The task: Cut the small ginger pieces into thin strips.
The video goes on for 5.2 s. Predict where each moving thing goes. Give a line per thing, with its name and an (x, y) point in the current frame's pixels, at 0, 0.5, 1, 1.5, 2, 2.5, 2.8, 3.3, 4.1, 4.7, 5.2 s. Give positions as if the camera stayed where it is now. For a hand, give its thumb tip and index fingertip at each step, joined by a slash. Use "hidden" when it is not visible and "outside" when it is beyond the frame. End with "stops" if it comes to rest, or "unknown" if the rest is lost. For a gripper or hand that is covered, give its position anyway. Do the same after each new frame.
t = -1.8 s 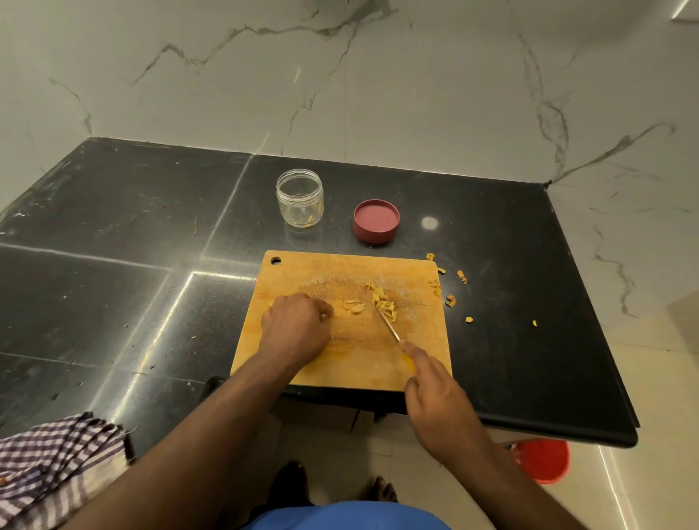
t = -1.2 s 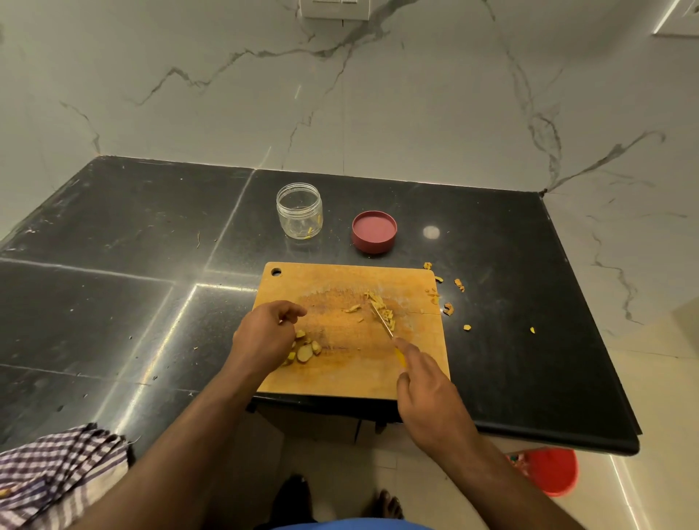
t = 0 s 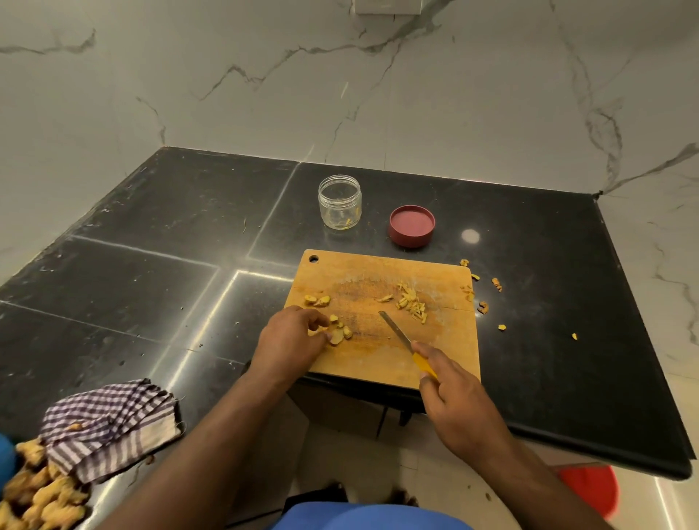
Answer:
yellow-handled knife: (408, 345) (387, 356) (377, 353) (388, 353) (401, 357) (451, 353) (463, 333) (454, 321) (410, 326) (395, 336) (393, 342)
left hand: (332, 328)/(330, 317) (343, 329)/(336, 322) (329, 322)/(331, 318) (338, 319)/(351, 317) (351, 301)/(359, 301) (457, 287)/(477, 284) (432, 276)/(431, 280) (401, 284)/(404, 277) (343, 299)/(348, 291) (346, 333)/(351, 327) (326, 339)/(329, 331)
right hand: (421, 371)/(411, 337) (399, 379)/(389, 347) (387, 375)/(378, 344) (399, 376)/(389, 345) (408, 382)/(399, 351) (461, 378)/(451, 350) (472, 361)/(467, 330) (463, 347)/(460, 317) (421, 349)/(416, 320) (404, 361)/(399, 331) (402, 368)/(398, 337)

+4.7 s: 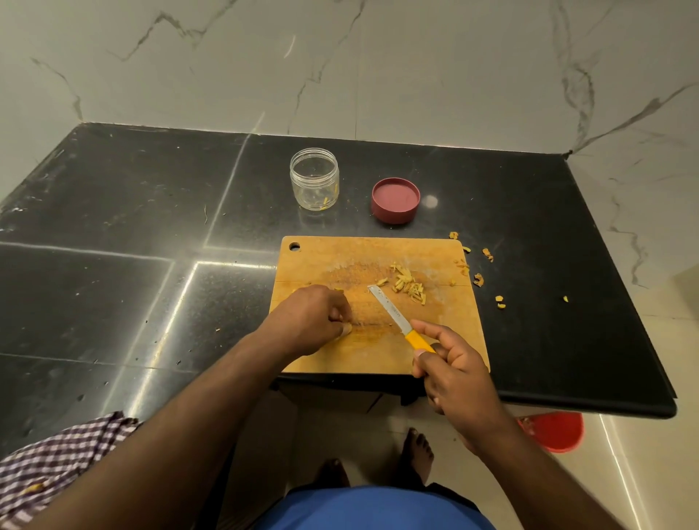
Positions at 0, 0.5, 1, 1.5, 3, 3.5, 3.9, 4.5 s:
yellow-handled knife: (404, 326) (402, 332) (413, 330) (437, 331) (420, 323) (407, 330) (389, 329) (387, 340)
small ginger slice: (347, 328) (347, 328) (347, 328) hidden (360, 312) (363, 309) stops
left hand: (346, 326)/(350, 318) (325, 336)/(326, 327) (342, 310)/(343, 311) (433, 274)/(443, 265) (354, 310)/(362, 304) (360, 308)/(358, 297) (360, 308)/(360, 297) (361, 310)/(360, 305)
right hand: (417, 351)/(408, 320) (416, 359)/(407, 326) (426, 356)/(417, 324) (448, 353)/(440, 324) (436, 350)/(425, 317) (420, 353)/(406, 317) (400, 358)/(390, 318) (396, 377)/(386, 333)

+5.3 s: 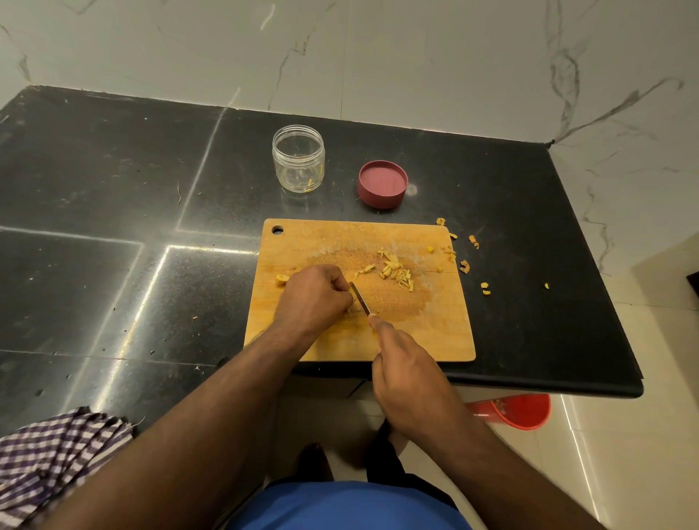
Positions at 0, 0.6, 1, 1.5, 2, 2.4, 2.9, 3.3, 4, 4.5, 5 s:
yellow-handled knife: (370, 316) (371, 317) (376, 330) (369, 316) (379, 337) (368, 317) (378, 337) (369, 318) (393, 331) (411, 316) (412, 306)
left hand: (346, 296)/(348, 294) (345, 296)/(349, 295) (346, 295)/(349, 293) (345, 294)/(349, 293) (347, 294)/(349, 294) (344, 294)/(348, 292) (346, 294)/(348, 294) (345, 295)/(348, 294) (341, 292)/(348, 290) (300, 283)/(307, 275) (297, 282)/(302, 278)
right hand: (376, 350)/(368, 308) (377, 350)/(370, 307) (383, 369)/(374, 325) (375, 347)/(368, 304) (390, 371)/(380, 326) (374, 350)/(367, 307) (387, 373)/(378, 329) (374, 353)/(368, 309) (402, 363)/(393, 323) (419, 350)/(410, 311) (420, 341)/(413, 301)

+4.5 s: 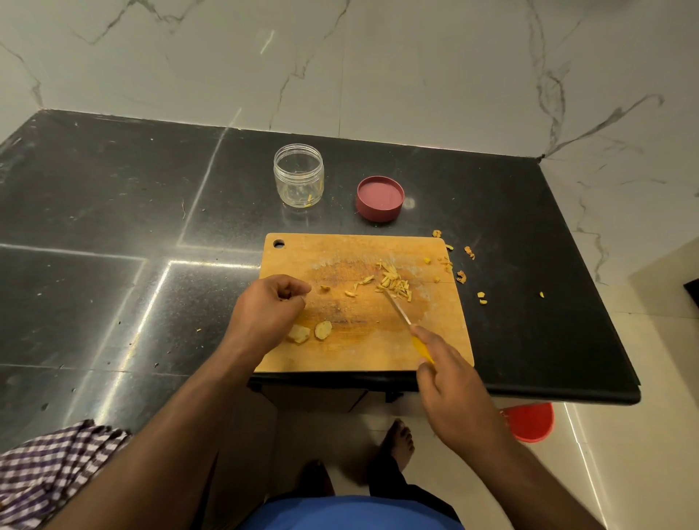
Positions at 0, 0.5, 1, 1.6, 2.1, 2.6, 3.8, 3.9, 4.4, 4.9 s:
yellow-handled knife: (410, 325) (410, 315) (411, 302) (399, 320) (396, 323) (370, 318) (377, 323) (378, 324) (370, 324) (372, 324)
small ginger chunk: (324, 288) (324, 288) (324, 288) (335, 290) (343, 292) (343, 298) (349, 303) stops
left hand: (301, 294)/(308, 286) (299, 294)/(303, 289) (296, 288)/(298, 282) (319, 285)/(326, 277) (339, 291)/(343, 286) (338, 296)/(340, 289) (342, 300)/(349, 291) stops
right hand: (418, 358)/(408, 320) (418, 349)/(411, 310) (420, 340)/(411, 302) (413, 350)/(401, 314) (408, 351)/(397, 316) (381, 347)/(372, 310) (388, 353)/(379, 315) (389, 353)/(380, 314) (380, 357)/(372, 317) (384, 358)/(376, 318)

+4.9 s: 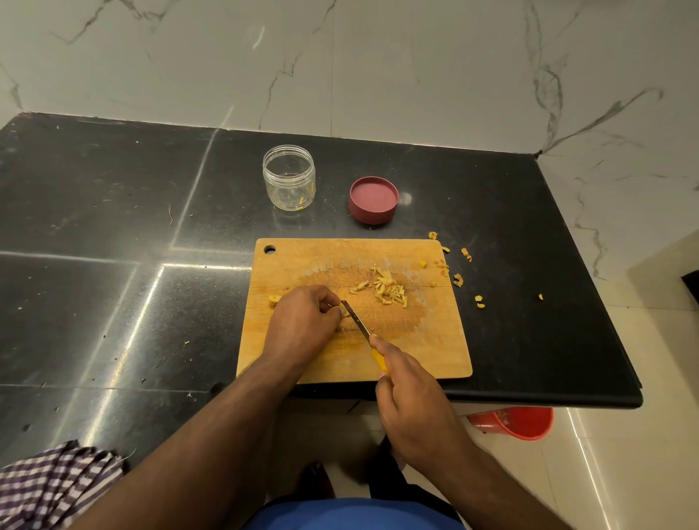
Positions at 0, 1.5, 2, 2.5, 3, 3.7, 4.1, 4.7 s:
yellow-handled knife: (366, 334) (368, 335) (362, 331) (384, 337) (393, 339) (385, 350) (367, 353) (377, 352)
oval ginger slice: (318, 340) (318, 340) (318, 340) (318, 340) (318, 340) (318, 340) (317, 339) (327, 316)
left hand: (339, 304)/(339, 301) (338, 305)/(342, 307) (336, 304)/(340, 306) (320, 299)/(331, 287) (297, 302)/(302, 292) (284, 311)/(287, 303) (311, 331)/(306, 314) (321, 313)/(333, 310)
right hand: (379, 370)/(370, 328) (382, 378)/(367, 336) (375, 367)/(364, 326) (399, 376)/(387, 334) (408, 380)/(391, 341) (402, 383)/(390, 346) (379, 382)/(369, 345) (389, 380)/(379, 343)

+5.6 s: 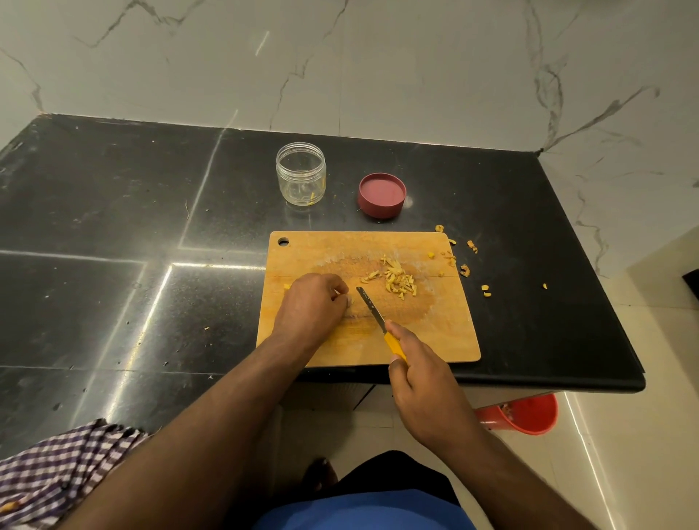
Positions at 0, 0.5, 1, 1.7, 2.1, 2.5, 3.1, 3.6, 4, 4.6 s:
yellow-handled knife: (382, 325) (372, 319) (381, 336) (375, 336) (367, 319) (375, 337) (362, 317) (369, 321) (360, 318) (365, 322)
right hand: (393, 353)/(385, 315) (383, 350)/(375, 311) (389, 366)/(382, 323) (380, 369)/(374, 324) (372, 345)/(367, 305) (382, 369)/(374, 324) (370, 346)/(362, 306) (376, 352)/(371, 310) (368, 350)/(361, 309) (371, 352)/(366, 311)

